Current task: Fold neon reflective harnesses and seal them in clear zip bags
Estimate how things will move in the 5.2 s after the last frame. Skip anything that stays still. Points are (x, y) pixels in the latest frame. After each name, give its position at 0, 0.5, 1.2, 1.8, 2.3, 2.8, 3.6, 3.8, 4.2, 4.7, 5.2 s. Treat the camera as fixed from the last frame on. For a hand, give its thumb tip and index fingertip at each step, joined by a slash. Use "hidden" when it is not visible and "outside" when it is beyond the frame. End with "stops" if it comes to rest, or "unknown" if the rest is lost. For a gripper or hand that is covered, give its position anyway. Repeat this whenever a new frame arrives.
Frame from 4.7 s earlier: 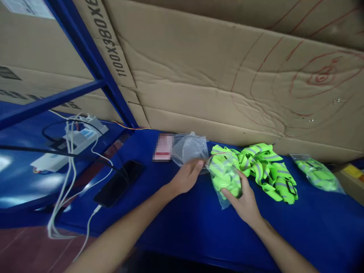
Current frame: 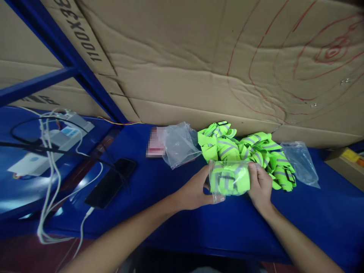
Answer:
neon reflective harness: (230, 180) (228, 183) (240, 175) (220, 167) (212, 172) (226, 182) (247, 181) (232, 187) (221, 198) (218, 194) (226, 166)
clear zip bag: (229, 180) (226, 184) (296, 161) (334, 148) (328, 162) stops
left hand: (225, 200)/(221, 165) (222, 202)/(223, 174) (216, 183)/(213, 176) (209, 170)/(203, 161) (211, 167)/(207, 158) (208, 166)/(207, 155) (201, 159)/(196, 166) (206, 161)/(203, 169) (209, 168)/(208, 182) (211, 181)/(205, 174) (193, 154)/(185, 150)
right hand: (249, 165)/(249, 177) (249, 167)/(241, 172) unknown

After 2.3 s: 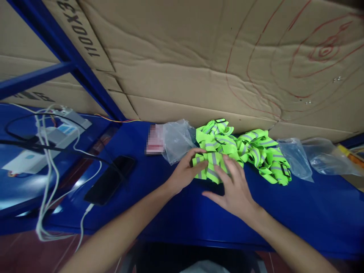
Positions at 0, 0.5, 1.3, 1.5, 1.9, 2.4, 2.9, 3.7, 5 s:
neon reflective harness: (212, 167) (224, 176) (245, 174) (230, 181) (220, 191) (218, 187) (225, 161) (217, 167) (226, 183)
left hand: (210, 162)/(206, 154) (207, 160)/(206, 150) (201, 154)/(196, 161) (205, 156)/(203, 164) (208, 163)/(207, 177) (211, 175)/(205, 168) (192, 149)/(184, 145) (202, 163)/(198, 153) (210, 198)/(219, 178)
right hand: (211, 184)/(219, 160) (235, 162)/(230, 162) unknown

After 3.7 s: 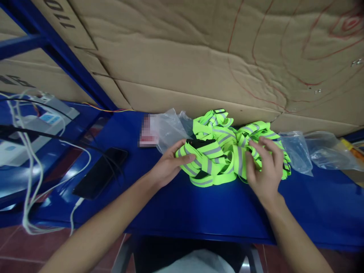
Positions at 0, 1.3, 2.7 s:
neon reflective harness: (215, 162) (224, 179) (224, 173)
left hand: (198, 158)/(195, 147) (207, 194)/(216, 173) (210, 185)/(212, 173)
right hand: (246, 157)/(248, 145) (244, 169)/(240, 161) (217, 182)/(213, 179)

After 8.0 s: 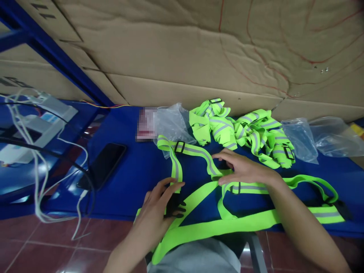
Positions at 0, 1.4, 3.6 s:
neon reflective harness: (219, 197) (226, 194) (253, 185)
phone with pink screen: (147, 124) (147, 124) (147, 144)
left hand: (167, 209)/(183, 185) (188, 208)/(207, 190) (240, 198)/(241, 183)
right hand: (219, 184)/(211, 158) (209, 140)/(205, 132) (130, 125)/(142, 126)

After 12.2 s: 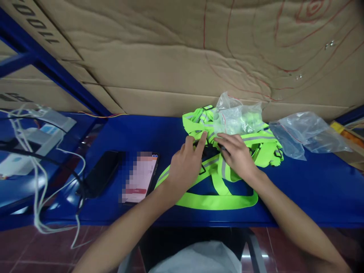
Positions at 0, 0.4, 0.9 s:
left hand: (193, 154)/(203, 133) (192, 158)/(202, 140) (197, 158)/(206, 144)
right hand: (224, 146)/(214, 138) (226, 152)/(212, 142) (220, 156)/(211, 146)

